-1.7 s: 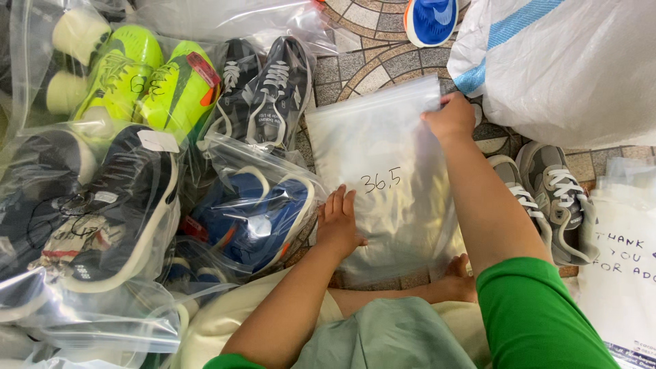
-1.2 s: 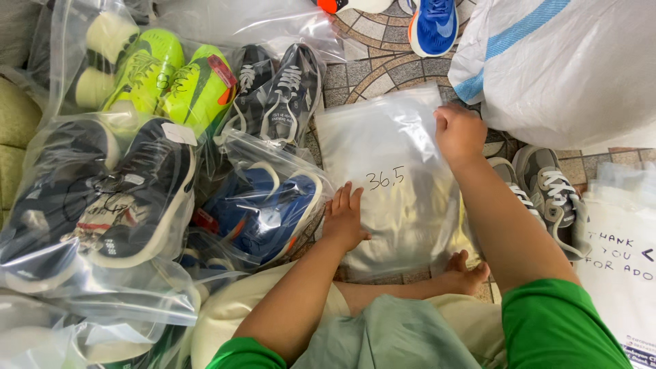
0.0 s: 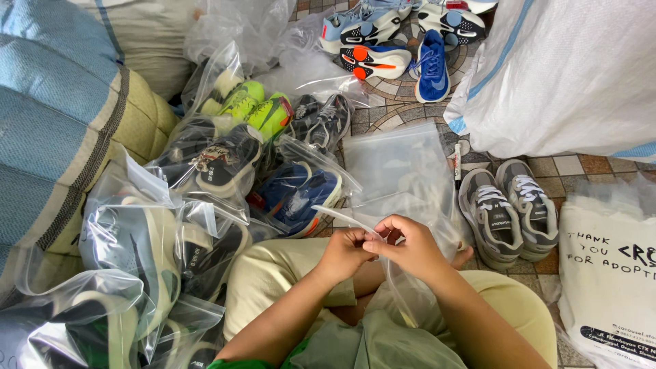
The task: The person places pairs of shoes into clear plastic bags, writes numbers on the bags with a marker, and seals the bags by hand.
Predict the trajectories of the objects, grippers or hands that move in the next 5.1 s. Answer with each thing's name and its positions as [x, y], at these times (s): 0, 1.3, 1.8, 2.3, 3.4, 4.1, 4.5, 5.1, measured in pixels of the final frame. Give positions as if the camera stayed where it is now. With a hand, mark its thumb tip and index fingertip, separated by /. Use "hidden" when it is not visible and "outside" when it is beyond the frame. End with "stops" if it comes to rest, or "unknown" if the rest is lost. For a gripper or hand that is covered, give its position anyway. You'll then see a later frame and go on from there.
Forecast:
clear zip bag marked 36.5: [400, 251] [402, 223] [397, 227] [394, 224] [395, 223] [391, 173] [423, 112] [425, 186]
left hand: [385, 249]/[378, 251] [389, 215]/[389, 223] [389, 216]/[389, 226] [387, 214]/[385, 223] [384, 219]/[376, 218] [356, 156]/[362, 126] [418, 168]/[437, 153] [464, 252]/[460, 257]
right hand: [368, 250]/[377, 236] [388, 225]/[389, 215] [389, 221]/[390, 219] [387, 222]/[389, 221] [388, 214]/[387, 213] [439, 191]/[423, 182] [434, 194]/[446, 189] [386, 214]/[427, 164]

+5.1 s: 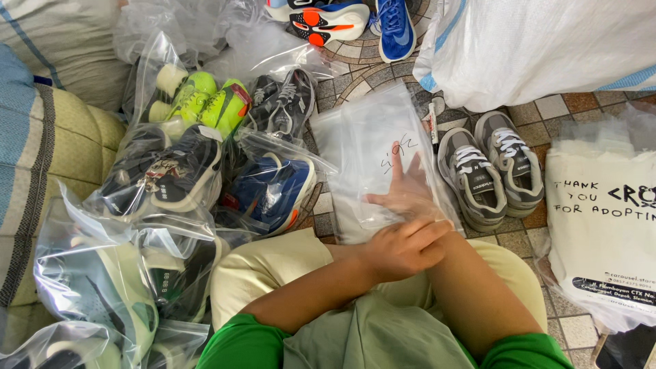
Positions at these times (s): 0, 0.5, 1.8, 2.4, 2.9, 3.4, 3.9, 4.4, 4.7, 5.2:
clear zip bag marked 36.5: [395, 169] [380, 153] [400, 188] [394, 180] [385, 157] [368, 148] [341, 148] [344, 167] [347, 140] [379, 130]
pair of grey New Balance sneakers: [491, 169] [491, 169] [492, 170] [520, 187] [470, 250] [452, 228] [410, 207] [366, 200] [355, 166] [392, 148]
left hand: [441, 240]/[438, 245] [383, 211]/[389, 197] [360, 197]/[370, 168] [350, 184]/[360, 153] [364, 205]/[370, 151] [353, 230]/[391, 178] [376, 207]/[382, 201] [388, 186]/[391, 184] [400, 202]/[404, 196] [384, 220]/[390, 209]
right hand: [360, 203]/[397, 140] [372, 204]/[394, 154] [478, 233]/[493, 211] [502, 231]/[539, 224] [524, 352]/[561, 316] [474, 305]/[508, 279] [415, 293]/[442, 271] [384, 285]/[400, 259] [369, 237]/[391, 232] [395, 206]/[412, 211]

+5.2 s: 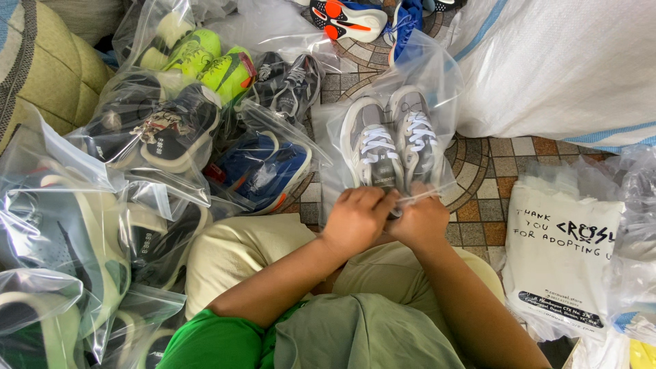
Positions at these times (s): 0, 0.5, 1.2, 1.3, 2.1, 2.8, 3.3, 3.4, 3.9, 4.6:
clear zip bag marked 36.5: [395, 128] [377, 114] [376, 123] [376, 128] [378, 174] [369, 186] [379, 154] [375, 157] [370, 173] [365, 173]
pair of grey New Balance sneakers: [394, 149] [374, 148] [378, 144] [380, 144] [376, 148] [361, 166] [374, 129] [372, 135] [365, 156] [364, 157]
left hand: [385, 211]/[392, 202] [426, 204]/[415, 185] [391, 231]/[364, 189] [375, 225]/[348, 193] [295, 184]/[300, 164] [376, 157]/[387, 160] [365, 213]/[405, 244] [365, 222]/[394, 244] [354, 248]/[337, 234] [335, 220]/[327, 208]
right hand: [391, 202]/[405, 209] [389, 198]/[394, 205] [361, 224]/[382, 193] [363, 220]/[389, 197] [360, 217]/[388, 203] [360, 240]/[376, 208] [352, 224]/[357, 182] [345, 206]/[361, 177] [353, 193]/[360, 177] [406, 204]/[412, 199]

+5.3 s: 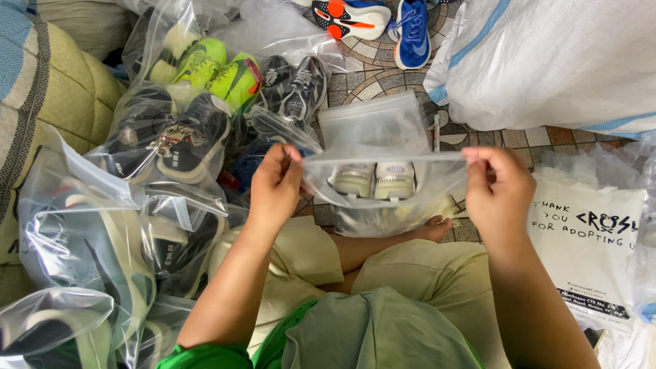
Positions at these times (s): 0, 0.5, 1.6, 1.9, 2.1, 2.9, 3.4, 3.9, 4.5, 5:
clear zip bag marked 36.5: [379, 190] [361, 238] [361, 181] [360, 154] [364, 155] [395, 164] [399, 170] [398, 168] [398, 167] [393, 169]
pair of grey New Balance sneakers: [373, 182] [362, 220] [360, 186] [362, 165] [362, 162] [393, 167] [394, 177] [394, 169] [394, 169] [387, 174]
left hand: [296, 170]/[302, 168] [286, 276]/[285, 279] [281, 166]/[280, 163] [280, 120]/[275, 122] [318, 122]/[299, 86] [395, 157]/[392, 154] [399, 173]/[396, 170] [402, 157]/[404, 148] [408, 147]/[407, 147] [405, 157]/[403, 151]
right hand: [480, 164]/[467, 157] [435, 275]/[436, 268] [447, 150]/[449, 150] [440, 119]/[440, 117] [436, 126]/[434, 125] [437, 144]/[437, 143] [438, 150]/[439, 150] [432, 147]/[434, 147] [427, 148]/[426, 145] [422, 152]/[427, 150]

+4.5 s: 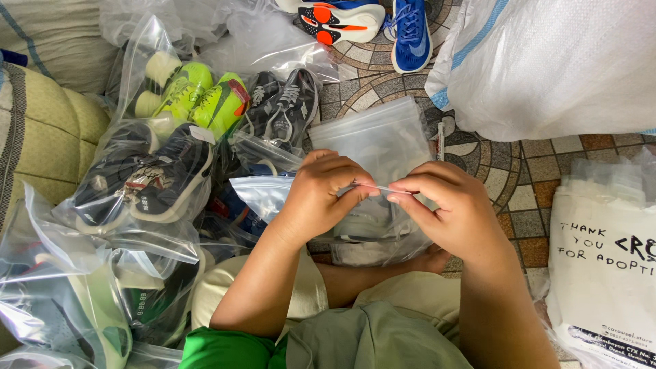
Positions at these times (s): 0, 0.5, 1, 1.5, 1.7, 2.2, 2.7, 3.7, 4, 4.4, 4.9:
clear zip bag marked 36.5: [364, 217] [360, 218] [358, 219] [358, 220] [358, 220] [356, 221] [355, 223] [357, 233] stops
pair of grey New Balance sneakers: [359, 220] [353, 224] [351, 227] [353, 228] [353, 228] [350, 228] [351, 229] [354, 239] stops
left hand: [378, 191]/[375, 192] [376, 200]/[372, 195] [381, 204]/[378, 196] [381, 203]/[381, 198] [376, 201]/[376, 195] [365, 204]/[363, 201] [370, 202]/[370, 193] [368, 209]/[363, 214] stops
right hand: [398, 194]/[394, 193] [394, 196]/[398, 196] [398, 198]/[404, 199] [392, 196]/[396, 197] [394, 194]/[397, 195] [386, 197]/[390, 195] [385, 197]/[390, 199] [384, 204]/[387, 217] [385, 205]/[387, 216] [388, 203]/[393, 213] [385, 203]/[384, 212]

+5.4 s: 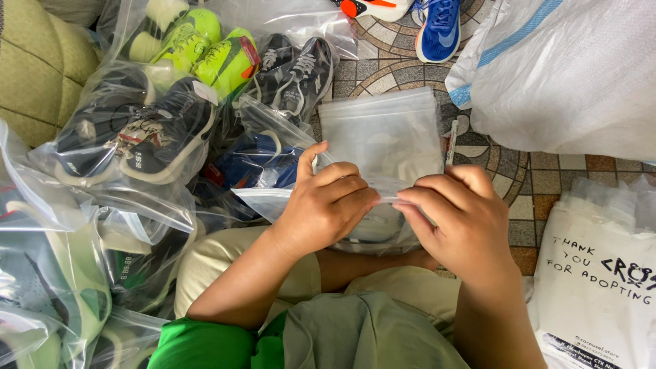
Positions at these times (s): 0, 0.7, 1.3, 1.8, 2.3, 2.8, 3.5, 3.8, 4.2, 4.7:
left hand: [381, 197]/[373, 202] [381, 198]/[379, 201] [359, 205]/[359, 207] [365, 205]/[365, 208] [375, 207]/[374, 208] [379, 208]/[381, 209] [381, 206]/[380, 208] [374, 208]/[371, 206] [361, 205]/[355, 206] [363, 207]/[362, 205]
right hand: [400, 201]/[405, 202] [399, 199]/[399, 208] [401, 204]/[405, 209] [398, 205]/[400, 215] stops

